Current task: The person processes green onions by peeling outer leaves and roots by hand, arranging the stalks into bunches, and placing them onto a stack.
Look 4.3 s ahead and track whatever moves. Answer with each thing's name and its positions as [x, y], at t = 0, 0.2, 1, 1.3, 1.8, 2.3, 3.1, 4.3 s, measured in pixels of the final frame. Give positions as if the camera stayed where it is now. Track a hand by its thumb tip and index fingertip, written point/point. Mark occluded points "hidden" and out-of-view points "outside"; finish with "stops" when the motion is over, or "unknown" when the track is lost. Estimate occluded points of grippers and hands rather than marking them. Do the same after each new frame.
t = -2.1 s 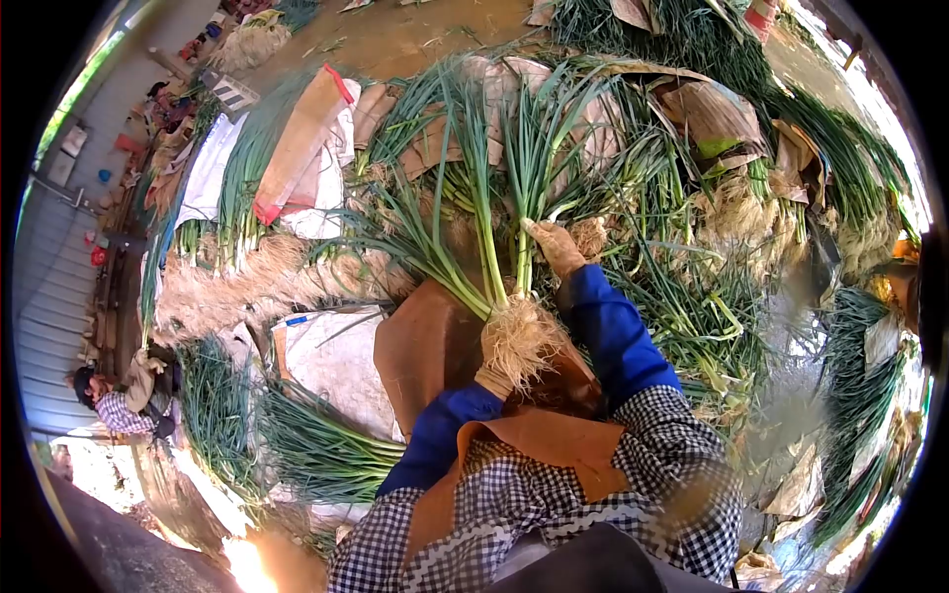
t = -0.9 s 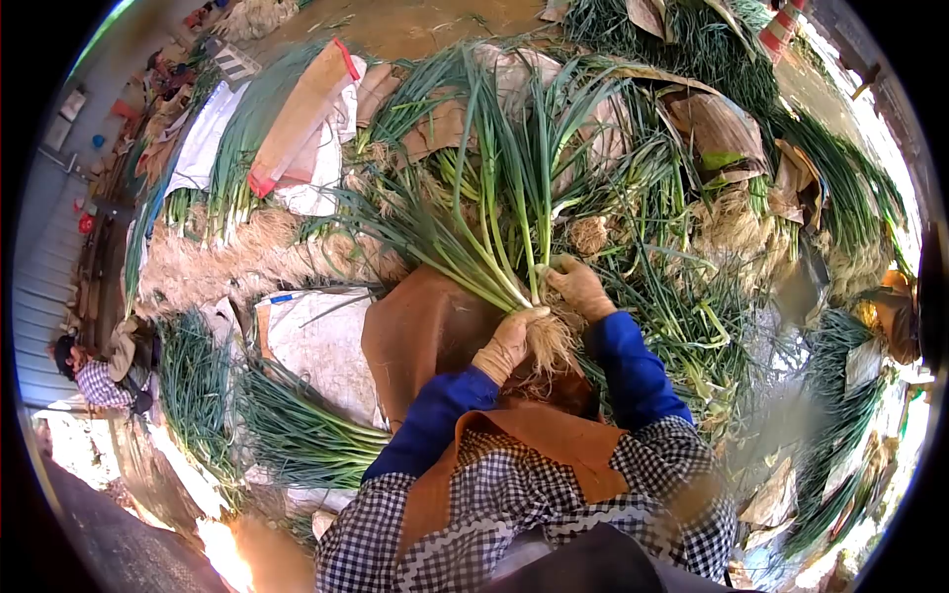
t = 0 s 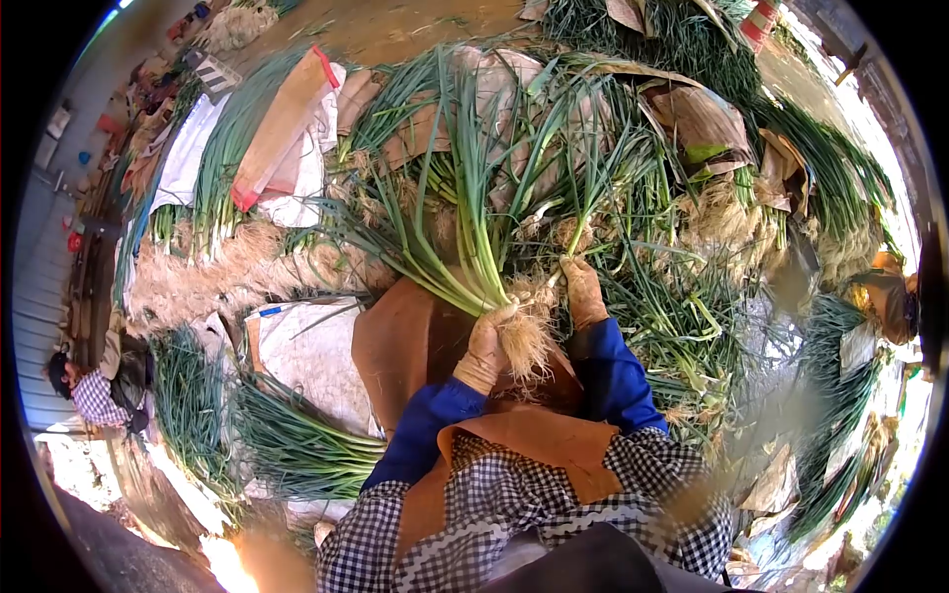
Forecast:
large bunch of green onions: [472, 237] [444, 238] [484, 241] [481, 243] [480, 232] [474, 231] [475, 236] [474, 243]
left hand: [511, 304]/[516, 296] [469, 299]/[483, 287] [525, 318]/[540, 318] [513, 313]/[531, 312] [504, 301]/[521, 297] [507, 294]/[519, 298] [522, 302]/[531, 297] [519, 303]/[533, 301]
right hand: [562, 255]/[555, 264] [603, 250]/[594, 257] [531, 242]/[521, 243] [543, 281]/[541, 290] [590, 301]/[589, 294] [586, 331]/[587, 324] [565, 307]/[564, 306] [541, 333]/[538, 328]

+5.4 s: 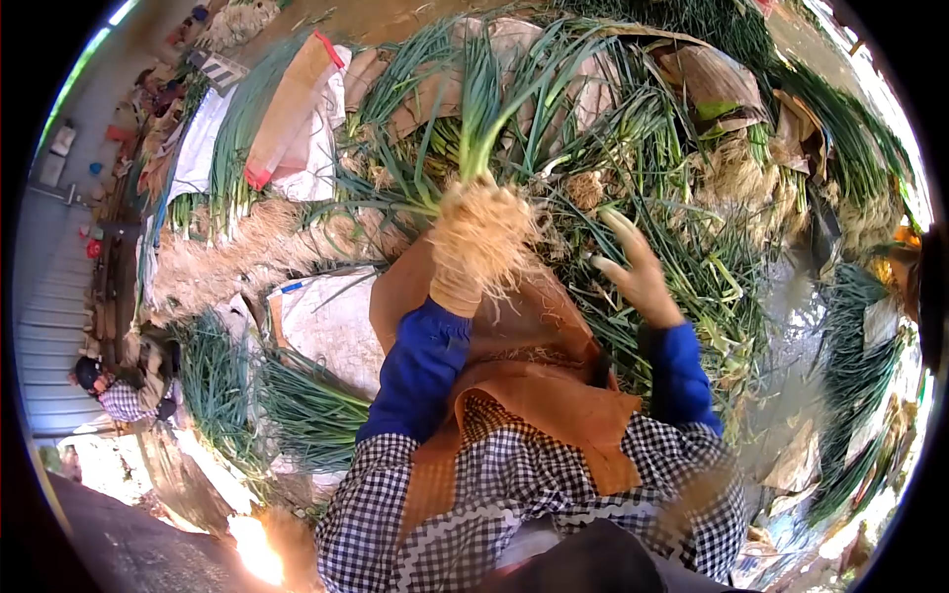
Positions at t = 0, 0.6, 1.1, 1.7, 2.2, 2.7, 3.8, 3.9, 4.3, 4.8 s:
large bunch of green onions: [474, 148] [345, 73] [273, 147] [191, 411] [334, 418] [323, 399] hidden hidden hidden hidden
small bunch of green onions: hidden hidden hidden hidden hidden hidden [640, 171] [643, 177] [633, 181] [610, 149]
left hand: [462, 189]/[486, 178] [146, 106]/[202, 37] [109, 213]/[138, 132] [214, 416]/[220, 401] [401, 405]/[410, 402] [376, 401]/[371, 402] [613, 275]/[613, 264] [619, 284]/[616, 275] [592, 262]/[594, 259] [585, 245]/[583, 234]
right hand: [599, 262]/[614, 212] [432, 141]/[431, 122] [545, 216]/[544, 208] [510, 244]/[509, 237] [510, 241]/[508, 228] [608, 300]/[614, 293] [615, 243]/[613, 241] [622, 231]/[626, 237] [631, 286]/[635, 301] [605, 153]/[597, 157]

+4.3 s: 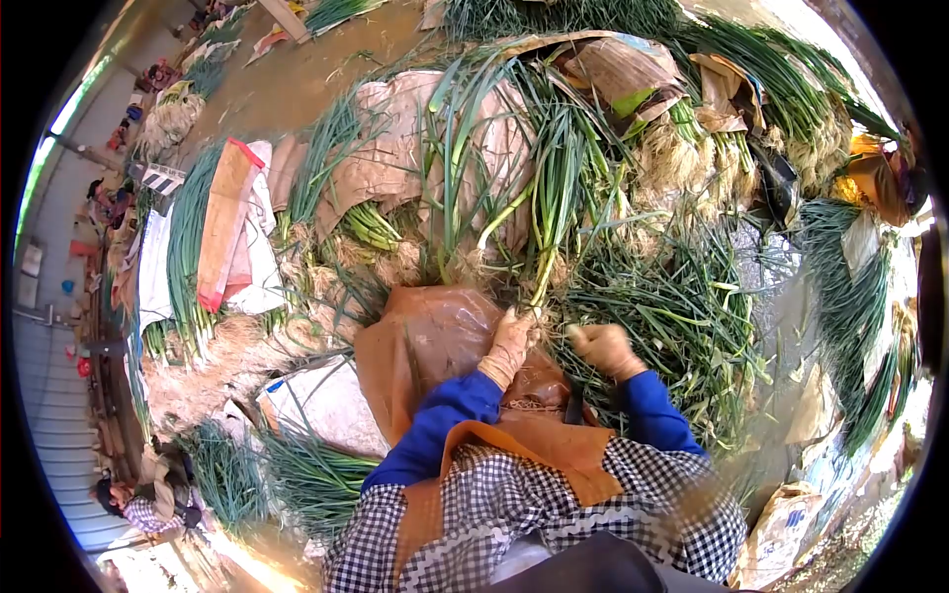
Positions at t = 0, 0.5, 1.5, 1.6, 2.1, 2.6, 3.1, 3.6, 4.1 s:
small bunch of green onions: [555, 215] [514, 199] [477, 229] [462, 225] [459, 226] [477, 212] [486, 227] [472, 228] [468, 229]
left hand: [533, 310]/[535, 305] [514, 304]/[513, 289] [482, 324]/[483, 307] [467, 318]/[480, 306] [470, 319]/[483, 313] [489, 332]/[494, 320] [508, 322]/[517, 321] [468, 313]/[492, 308] [476, 315]/[483, 308]
right hand: [577, 324]/[586, 335] [511, 206]/[506, 209] [500, 352]/[522, 350] [542, 365]/[557, 366] [462, 285]/[477, 288] [487, 271]/[494, 276] [487, 257]/[487, 265] [585, 312]/[593, 325] [487, 277]/[479, 283]

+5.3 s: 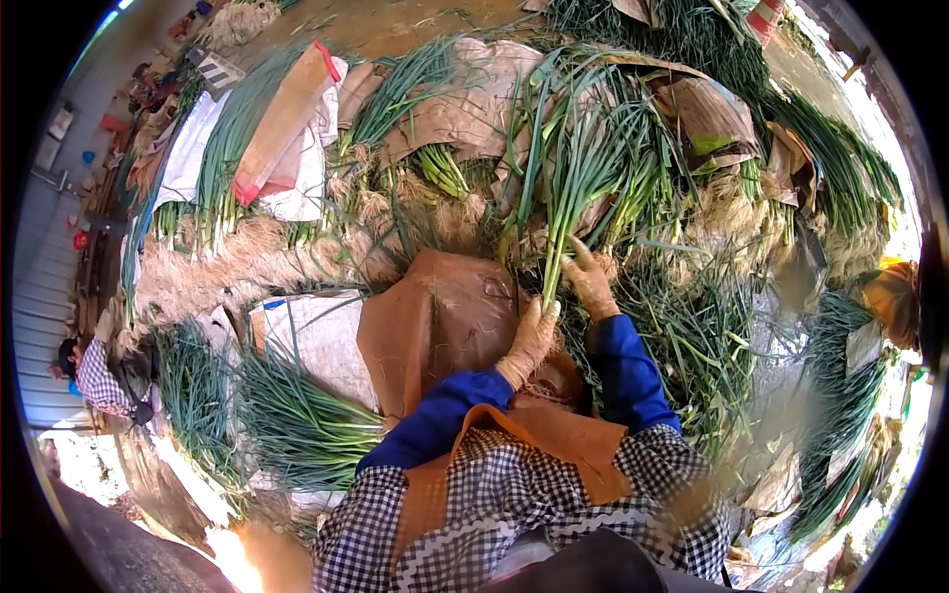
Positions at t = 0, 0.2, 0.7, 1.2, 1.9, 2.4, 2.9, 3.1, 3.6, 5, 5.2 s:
small bunch of green onions: [566, 208] [562, 207] [564, 213] [563, 209] [578, 200] [565, 195] [551, 190] [569, 196] [558, 172] [548, 228] [550, 231]
left hand: [555, 305]/[554, 304] [542, 298]/[548, 303] [540, 289]/[561, 287] [545, 287]/[562, 279] [558, 277]/[574, 271] [545, 264]/[561, 255] [520, 254]/[544, 252] [546, 271]/[567, 271] [518, 241]/[537, 222] [567, 310]/[567, 297] [562, 311]/[562, 299]
right hand: [567, 257]/[569, 239] [561, 269]/[557, 266] [600, 305]/[604, 282] [570, 299]/[577, 275] [567, 334]/[565, 319] [556, 336]/[553, 330] [653, 363]/[655, 362] [578, 302]/[571, 291] [628, 291]/[631, 292] [593, 253]/[598, 267] [584, 296]/[583, 314]

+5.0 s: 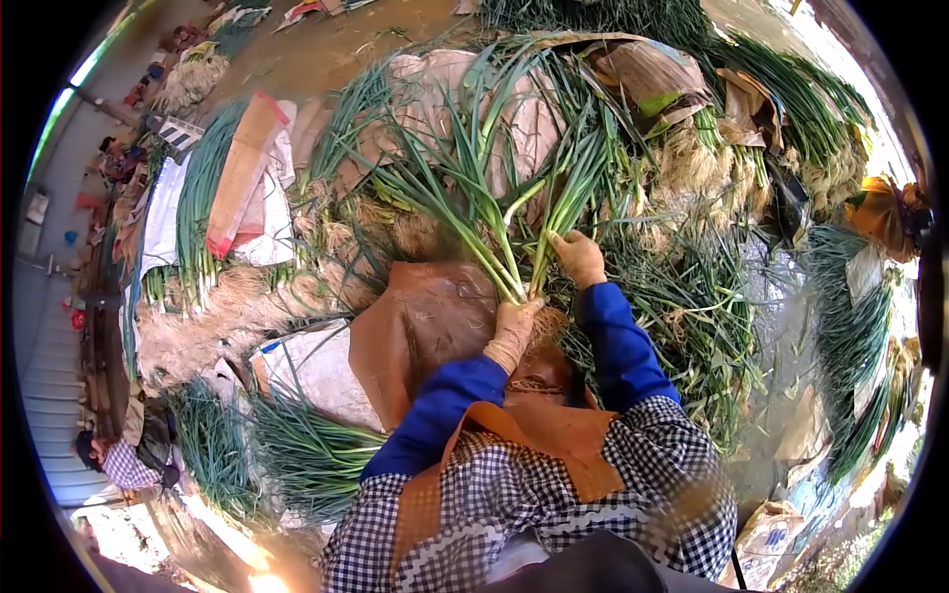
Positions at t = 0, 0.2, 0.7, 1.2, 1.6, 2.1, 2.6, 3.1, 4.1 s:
right hand: [553, 237]/[563, 250] [548, 281]/[552, 299] [546, 279]/[547, 244] [559, 379]/[562, 371] [557, 251]/[548, 239] [544, 274]/[530, 285] [538, 284]/[538, 292] [533, 304]/[547, 315] [533, 284]/[526, 281]

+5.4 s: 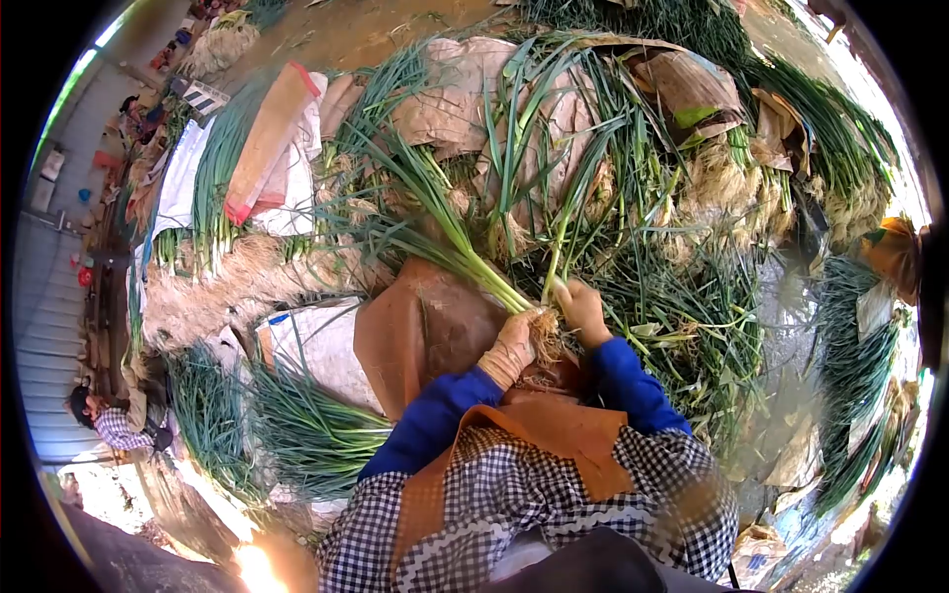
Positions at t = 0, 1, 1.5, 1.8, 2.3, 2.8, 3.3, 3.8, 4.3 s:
small bunch of green onions: [463, 240] [437, 231] [227, 229] [403, 232] [419, 240] [421, 249] [421, 252] stops
left hand: [540, 307]/[548, 306] [499, 309]/[507, 295] [334, 252]/[333, 233] [507, 257]/[509, 253] [535, 291]/[530, 283] [522, 283]/[518, 275] [517, 285]/[512, 277] [509, 294]/[517, 288] [506, 292]/[511, 283]
right hand: [557, 283]/[561, 300] [604, 262]/[602, 271] [517, 212]/[525, 213] [538, 260]/[534, 263] [530, 243]/[548, 238] [622, 304]/[635, 303] [522, 315]/[526, 310] [516, 208]/[496, 226] [550, 286]/[552, 278]

